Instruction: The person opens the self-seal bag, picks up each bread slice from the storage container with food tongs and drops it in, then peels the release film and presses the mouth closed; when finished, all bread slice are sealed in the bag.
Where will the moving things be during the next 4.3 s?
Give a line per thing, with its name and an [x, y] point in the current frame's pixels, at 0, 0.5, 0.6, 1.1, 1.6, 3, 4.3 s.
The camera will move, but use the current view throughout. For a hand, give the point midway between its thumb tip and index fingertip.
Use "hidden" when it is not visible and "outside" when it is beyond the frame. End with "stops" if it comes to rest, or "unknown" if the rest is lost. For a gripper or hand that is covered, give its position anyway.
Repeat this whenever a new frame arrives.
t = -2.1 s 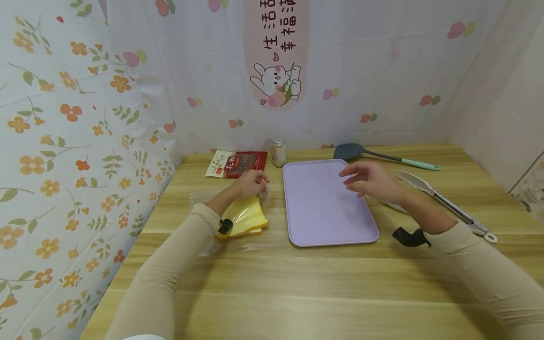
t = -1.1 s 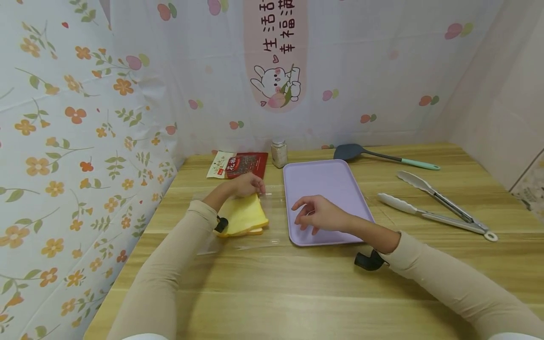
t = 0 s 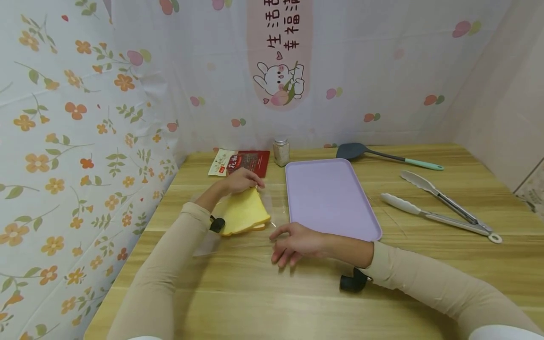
clear plastic bag with two bread slices: [242, 214] [244, 211] [247, 212] [273, 202] [280, 189] [305, 187] [316, 193]
left hand: [262, 185] [255, 173] [254, 171] [254, 167] [247, 155] [267, 154] [267, 155]
right hand: [275, 246] [284, 228] [291, 222] [321, 195] [332, 165] [357, 140] [368, 145]

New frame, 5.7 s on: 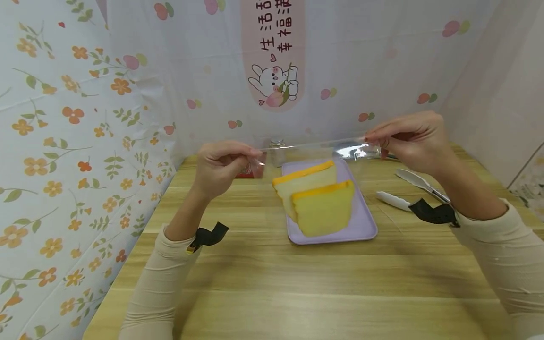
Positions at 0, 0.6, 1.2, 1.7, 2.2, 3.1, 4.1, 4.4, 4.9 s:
clear plastic bag with two bread slices: [314, 194] [314, 189] [315, 186] [316, 187] [315, 186] [314, 185] [302, 181] [295, 185] [284, 196]
left hand: [254, 156] [252, 154] [252, 152] [254, 151] [255, 152] [264, 154] [261, 135] [268, 130] [274, 138]
right hand: [381, 139] [382, 135] [385, 133] [382, 132] [378, 134] [371, 133] [362, 150] [357, 150] [290, 147]

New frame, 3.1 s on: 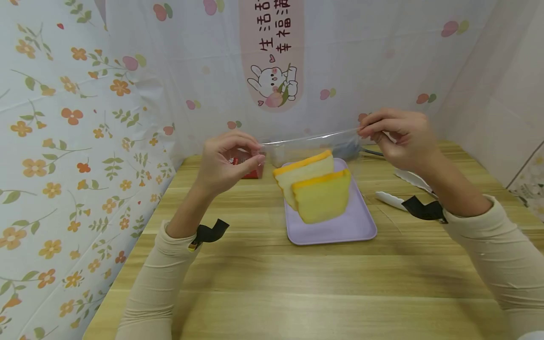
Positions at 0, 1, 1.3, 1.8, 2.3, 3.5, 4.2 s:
clear plastic bag with two bread slices: [313, 185] [301, 181] [294, 185] [282, 196] [283, 198] [286, 200] [280, 200]
left hand: [262, 155] [260, 135] [267, 131] [273, 139] [271, 142] [278, 152] [268, 152]
right hand: [369, 133] [361, 150] [356, 150] [288, 147] [282, 156] [304, 164] [323, 171]

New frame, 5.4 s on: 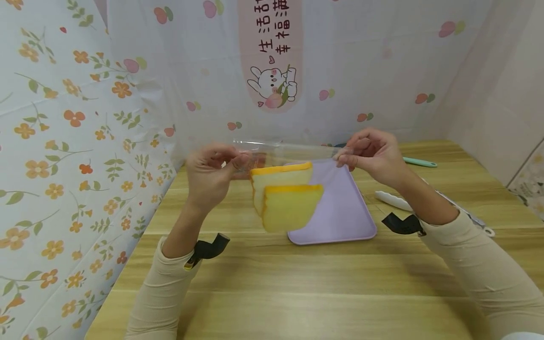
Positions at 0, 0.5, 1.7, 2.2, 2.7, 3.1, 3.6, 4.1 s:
clear plastic bag with two bread slices: [287, 191] [289, 189] [257, 202] [247, 222] [250, 218] stops
left hand: [246, 157] [253, 155] [211, 173] [197, 187] [213, 178] [219, 179] [223, 183] [224, 189]
right hand: [349, 154] [342, 155] [303, 168] [292, 185] [284, 176] [281, 178] [280, 181] [278, 183]

